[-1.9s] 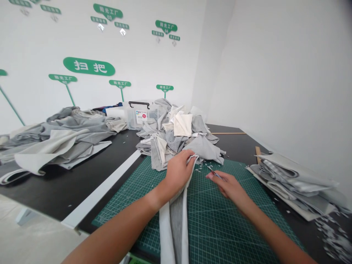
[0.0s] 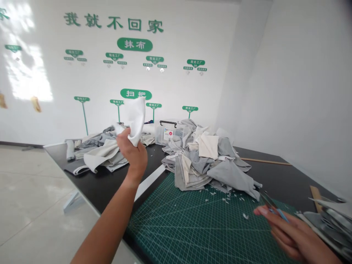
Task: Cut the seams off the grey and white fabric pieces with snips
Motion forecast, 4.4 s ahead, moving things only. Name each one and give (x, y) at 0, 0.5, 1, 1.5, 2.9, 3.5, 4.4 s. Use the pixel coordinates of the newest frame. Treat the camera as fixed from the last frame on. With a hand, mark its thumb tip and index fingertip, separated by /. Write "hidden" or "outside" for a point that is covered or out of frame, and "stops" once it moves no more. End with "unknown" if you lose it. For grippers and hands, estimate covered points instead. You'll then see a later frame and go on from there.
blue-handled metal snips: (273, 206) (259, 206) (231, 198) (251, 198) hidden (252, 209) (251, 209)
folded white and grey fabric piece: (134, 121) (117, 155) (119, 157) stops
left hand: (137, 139)/(133, 130) (145, 158)/(142, 153) (227, 211)/(230, 220) (217, 177)/(223, 173) (235, 159)/(226, 143) (234, 166)/(229, 149) (228, 162)/(224, 151)
right hand: (263, 205)/(253, 214) (251, 205)/(253, 223) (223, 184)/(223, 199) (243, 195)/(248, 210) unknown

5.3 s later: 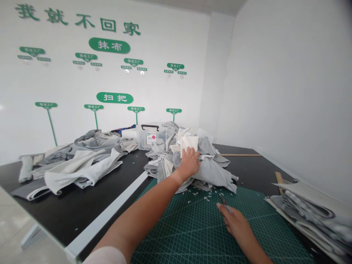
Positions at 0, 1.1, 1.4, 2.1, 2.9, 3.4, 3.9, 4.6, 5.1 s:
left hand: (200, 162)/(199, 152) (191, 169)/(192, 150) (190, 167)/(191, 152) (192, 172)/(191, 155) (185, 190)/(183, 183) (178, 181)/(181, 174) (178, 171)/(181, 164) (172, 183)/(176, 172) (171, 172)/(173, 170)

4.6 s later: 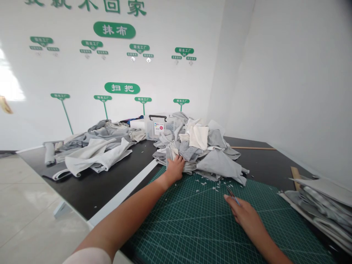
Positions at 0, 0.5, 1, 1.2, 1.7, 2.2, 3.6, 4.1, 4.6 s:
bundle of grey and white fabric pieces: (176, 154) (175, 153) (175, 153) (175, 151) (176, 150) (171, 149) hidden (150, 159) (144, 167)
left hand: (181, 172)/(185, 162) (180, 162)/(182, 160) (180, 162)/(183, 159) (176, 162)/(181, 157) (174, 159)/(179, 156) (163, 151)/(164, 145) unknown

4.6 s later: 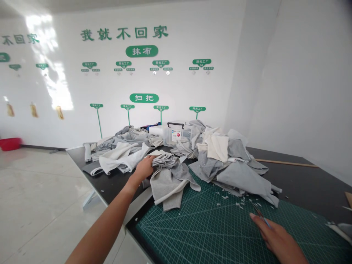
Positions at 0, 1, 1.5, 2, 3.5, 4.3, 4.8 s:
blue-handled metal snips: (262, 216) (262, 215) (263, 213) hidden (278, 217) (311, 223) hidden
large white and grey fabric piece: (167, 188) (176, 189) (212, 165) (242, 234) (235, 228) (240, 229) (262, 234)
left hand: (153, 166)/(157, 159) (175, 178)/(178, 177) (190, 132)/(194, 131) (227, 235)/(231, 230) (220, 210)/(224, 215) (206, 168)/(208, 176) (196, 154)/(196, 159)
right hand: (252, 214)/(261, 234) (251, 214)/(263, 235) (254, 213)/(264, 232) (270, 215)/(264, 220) (265, 212)/(264, 208) (298, 236)/(300, 240) unknown

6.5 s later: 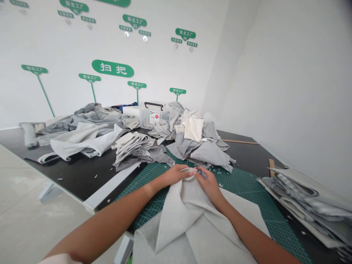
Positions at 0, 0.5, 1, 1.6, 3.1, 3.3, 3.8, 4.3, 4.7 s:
left hand: (193, 174)/(192, 176) (191, 170)/(191, 173) (192, 173)/(191, 173) (192, 172)/(192, 171) (191, 169)/(192, 169) stops

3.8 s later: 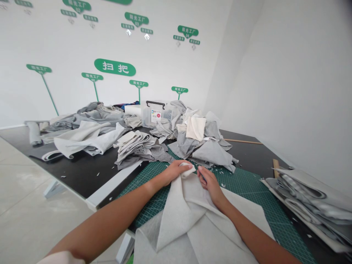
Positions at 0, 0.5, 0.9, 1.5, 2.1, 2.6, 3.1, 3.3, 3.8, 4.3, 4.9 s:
blue-handled metal snips: (199, 172) hidden hidden hidden hidden (201, 168) (204, 167) (205, 166) (237, 187) (239, 184) (230, 178)
large white and grey fabric piece: (199, 219) (199, 218) (199, 218) (199, 218) (199, 218) (199, 217) (199, 212) (190, 212) (196, 218) (198, 217) (200, 220)
left hand: (192, 166)/(193, 168) (192, 166)/(193, 168) (192, 168)/(193, 169) (192, 168)/(193, 170) (192, 168)/(193, 170) (192, 167)/(193, 169) (171, 160)/(173, 160) (163, 154)/(164, 153) (185, 163)/(189, 163) (218, 182)/(219, 174) (218, 184)/(218, 182)

